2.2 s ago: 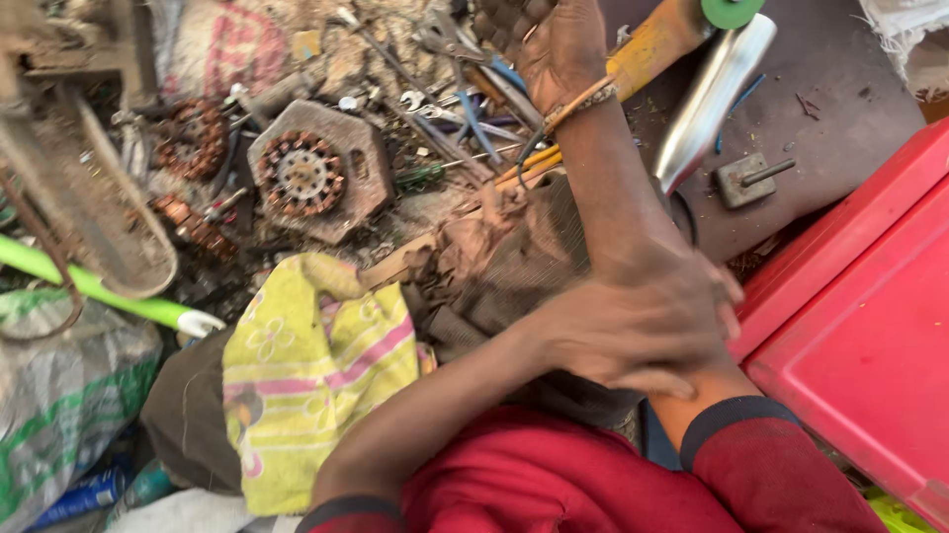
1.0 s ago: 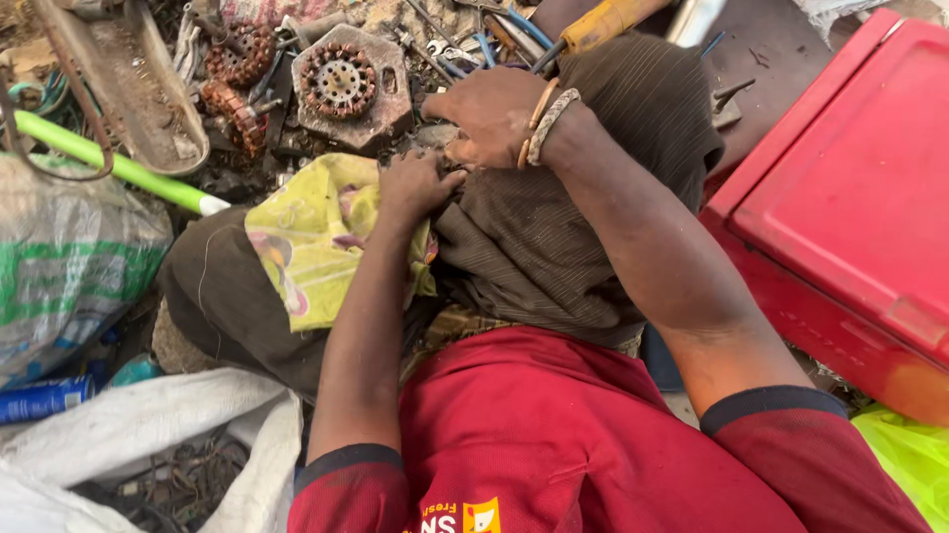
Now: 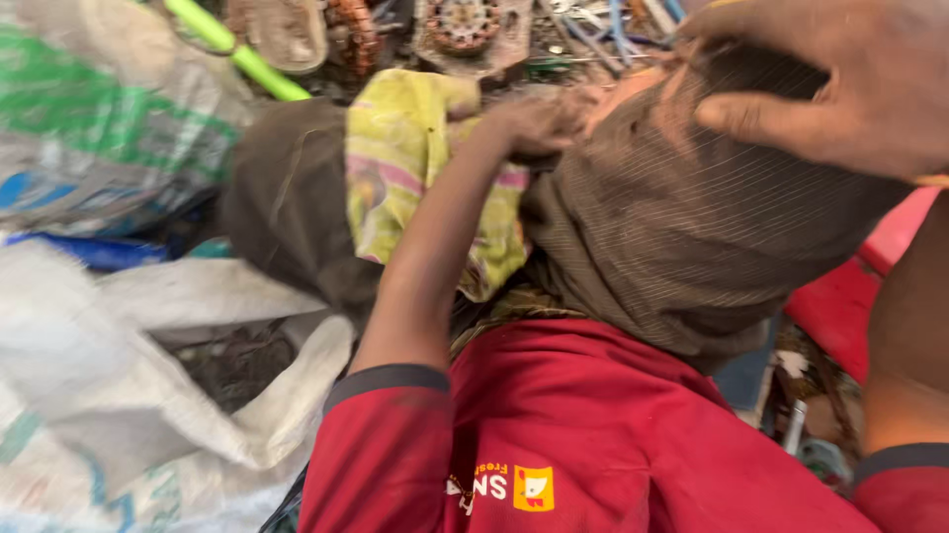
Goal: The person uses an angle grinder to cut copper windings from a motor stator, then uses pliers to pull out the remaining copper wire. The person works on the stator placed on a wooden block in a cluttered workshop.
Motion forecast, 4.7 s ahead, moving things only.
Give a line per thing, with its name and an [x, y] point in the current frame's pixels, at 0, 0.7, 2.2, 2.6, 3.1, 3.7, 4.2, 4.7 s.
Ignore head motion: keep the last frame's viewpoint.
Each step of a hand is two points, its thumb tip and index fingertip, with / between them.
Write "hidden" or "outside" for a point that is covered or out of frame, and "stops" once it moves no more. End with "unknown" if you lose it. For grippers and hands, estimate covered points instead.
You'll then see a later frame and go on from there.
yellow floral cloth: [415, 170] [456, 215] [413, 247] [416, 245] [423, 264] stops
motor stator with cut copper windings: [464, 21] [464, 21] [464, 21] [464, 21] [464, 21] [464, 21] [494, 32] [500, 45]
long screwdriver with amber handle: hidden hidden hidden hidden hidden outside outside [626, 27]
left hand: [571, 118]/[548, 106] [441, 166]/[413, 130] [432, 106]/[406, 103] [437, 95]/[428, 95] [447, 102]/[440, 104] [463, 106]/[450, 101] [515, 89]/[479, 13] [524, 106]/[488, 20]
right hand: [701, 109]/[697, 23] [739, 130]/[731, 56] [677, 23]/[673, 2] [669, 53]/[654, 35] [673, 40]/[656, 5] outside outside [648, 25]/[648, 27]

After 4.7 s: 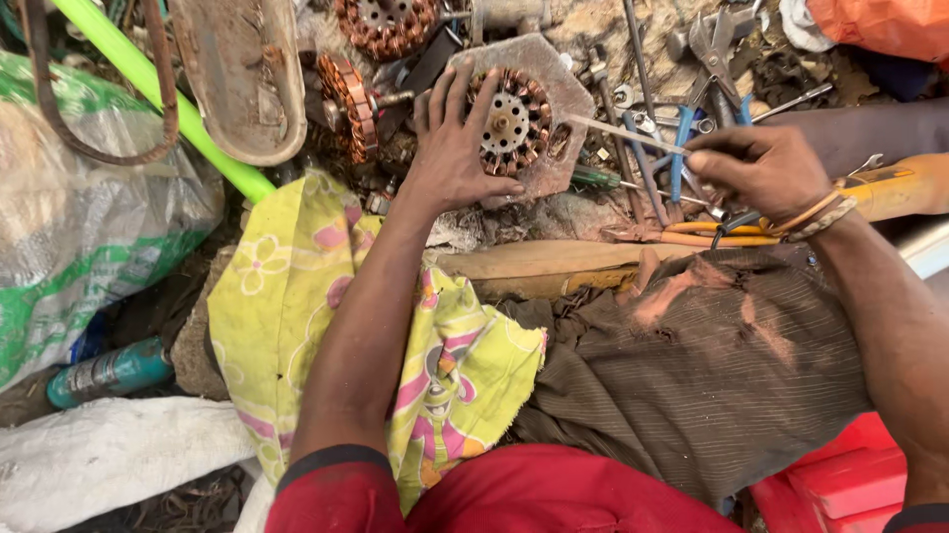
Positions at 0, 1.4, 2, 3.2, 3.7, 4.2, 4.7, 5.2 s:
motor stator with cut copper windings: [506, 123] [534, 183] [514, 110] [515, 121] [521, 122] [520, 121] [519, 115] [515, 114]
long screwdriver with amber handle: [667, 147] [694, 148] [666, 155] [645, 157] [651, 164] [641, 156] [754, 110] [702, 118]
left hand: [522, 198]/[494, 74] [552, 190]/[546, 152] [531, 191]/[507, 64] [544, 177]/[524, 91] [547, 186]/[513, 78] [547, 186]/[521, 78] [532, 181]/[520, 73] [527, 184]/[517, 75]
right hand: [696, 161]/[693, 152] [723, 162]/[734, 136] [691, 170]/[698, 155] [651, 176]/[665, 164] [682, 183]/[685, 167] [666, 178]/[663, 161] [767, 129]/[774, 109] [756, 104]/[762, 120]

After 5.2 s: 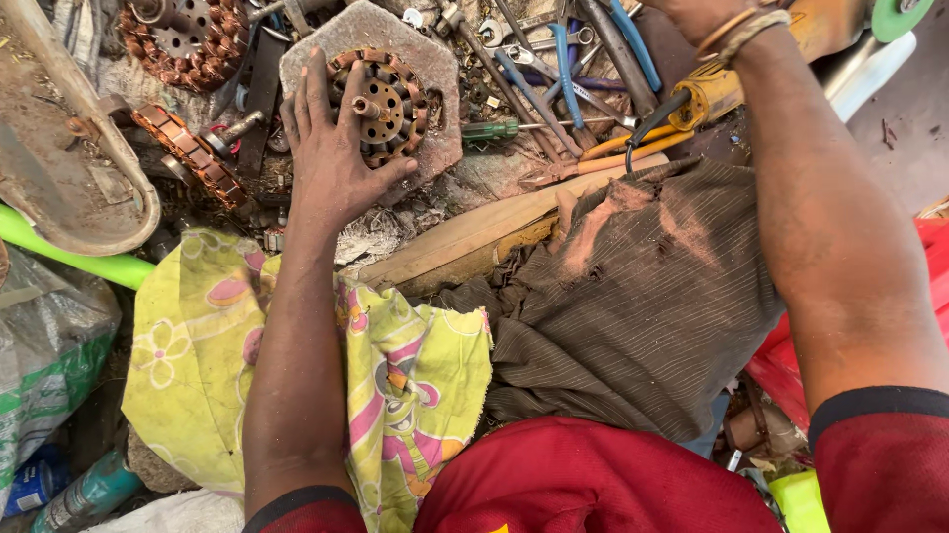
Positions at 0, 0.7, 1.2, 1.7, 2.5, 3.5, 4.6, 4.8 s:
motor stator with cut copper windings: [375, 108] [408, 117] [408, 117] [408, 117] [411, 128] [410, 129] [410, 120] [411, 120]
long screwdriver with amber handle: [565, 44] [508, 76] stops
yellow-handled pliers: [605, 157] [590, 146] [545, 42] [588, 93] [593, 46] [562, 83] [550, 126] [549, 118]
left hand: [420, 173]/[360, 66] [627, 285]/[635, 205] [674, 255]/[656, 172] [370, 118]/[346, 98] [371, 98]/[352, 67] [385, 102]/[361, 65] [390, 101]/[373, 64] [389, 102]/[374, 65]
right hand: [621, 7]/[637, 19] [596, 145]/[603, 131] [600, 49]/[618, 47] [594, 93]/[603, 74] [578, 56]/[589, 32] [577, 92]/[588, 76] [563, 133]/[575, 106] [564, 125]/[572, 98]

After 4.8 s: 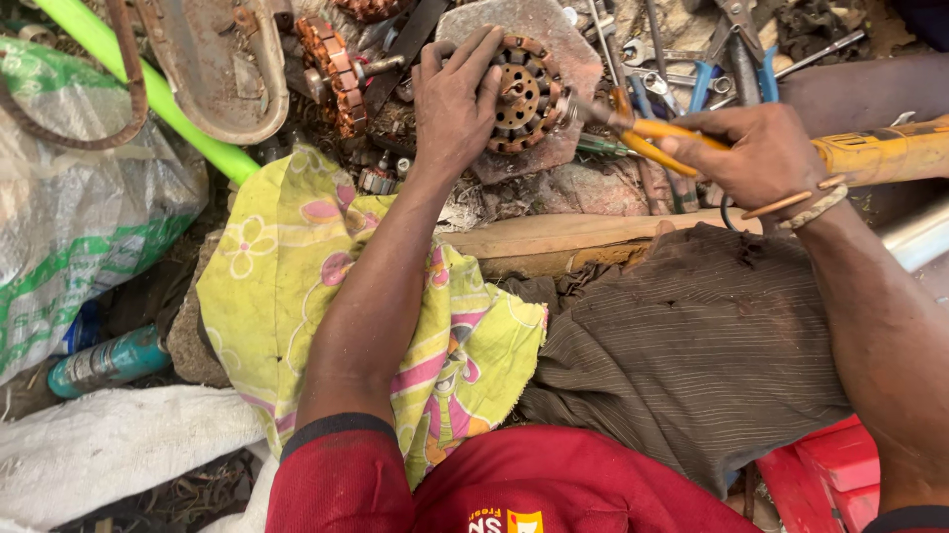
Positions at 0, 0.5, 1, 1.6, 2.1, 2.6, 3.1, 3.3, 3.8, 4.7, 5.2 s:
motor stator with cut copper windings: [515, 93] [512, 93] [499, 99] [512, 107] [503, 91] [495, 91] [498, 95] [498, 96] [489, 109] [491, 108] [499, 90]
yellow-handled pliers: [647, 133] [646, 144] [625, 150] [637, 149] [625, 132] [628, 134] [627, 170] [624, 173] [618, 149] [642, 149] [614, 137]
left hand: [495, 71]/[493, 31] [496, 69]/[494, 28] [483, 66]/[481, 24] [485, 87]/[484, 46] [487, 87]/[483, 42] [482, 91]/[480, 43] [480, 88]/[478, 40] [481, 87]/[478, 38] [481, 88]/[478, 44] [484, 89]/[485, 44] [487, 84]/[486, 38]
right hand: [661, 144]/[673, 122] [661, 153]/[677, 131] [636, 163]/[657, 147] [631, 160]/[658, 157] [610, 141]/[624, 129] [626, 164]/[626, 124] [624, 147]/[616, 203] [613, 180]/[611, 211] [642, 172]/[656, 158] [628, 152]/[637, 171] [640, 140]/[646, 128]

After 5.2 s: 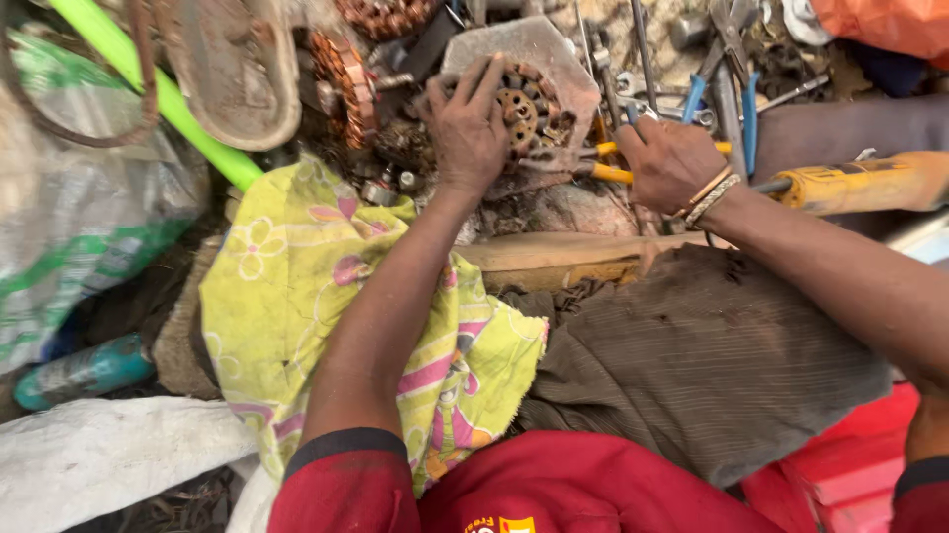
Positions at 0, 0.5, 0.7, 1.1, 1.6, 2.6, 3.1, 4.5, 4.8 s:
motor stator with cut copper windings: [515, 110] [510, 114] [515, 121] [515, 120] [508, 135] [515, 127] [508, 126] [510, 132] [508, 134]
yellow-handled pliers: [608, 163] [599, 193] [604, 204] [620, 199] [622, 189] [612, 173] [600, 175] [606, 209] [618, 225]
left hand: [495, 106]/[498, 64] [545, 142]/[534, 154] [508, 101]/[492, 133] [501, 79]/[489, 67] [489, 82]/[466, 99] [485, 80]/[463, 85] [488, 76]/[469, 92] [542, 88]/[534, 106] [483, 50]/[468, 72]
right hand: [631, 167]/[637, 156] [595, 221]/[593, 203] [605, 222]/[600, 192] [620, 221]/[615, 195] [620, 213]/[619, 184] [590, 168]/[621, 177] [594, 201]/[605, 180] [597, 223]/[585, 211] [614, 241]/[612, 218]

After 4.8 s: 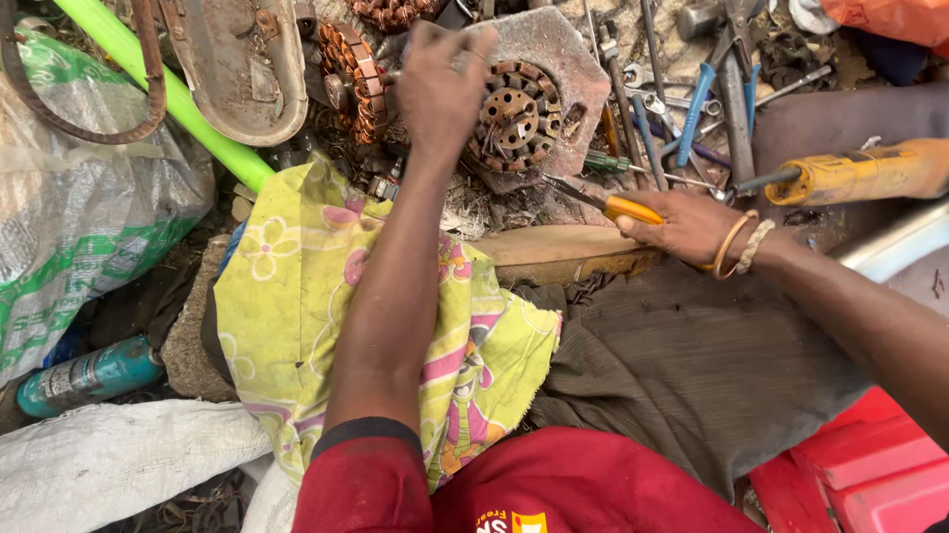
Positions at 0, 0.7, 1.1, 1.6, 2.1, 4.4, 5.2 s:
motor stator with cut copper windings: [512, 117] [516, 128] [516, 118] [516, 129] [519, 116] [487, 104] [508, 115]
yellow-handled pliers: [623, 209] [619, 185] [618, 171] [620, 178] [631, 196] [634, 125] [606, 185]
left hand: [486, 30]/[470, 54] [502, 71]/[474, 85] [503, 70]/[473, 85] [487, 75]/[457, 77] [499, 66]/[473, 83] outside [493, 66]/[485, 63]
right hand: [619, 224]/[615, 202] [621, 176]/[649, 186] [610, 168]/[634, 180] [602, 193]/[615, 184] [616, 179]/[599, 217] [641, 145]/[633, 118] [603, 203]/[600, 172]

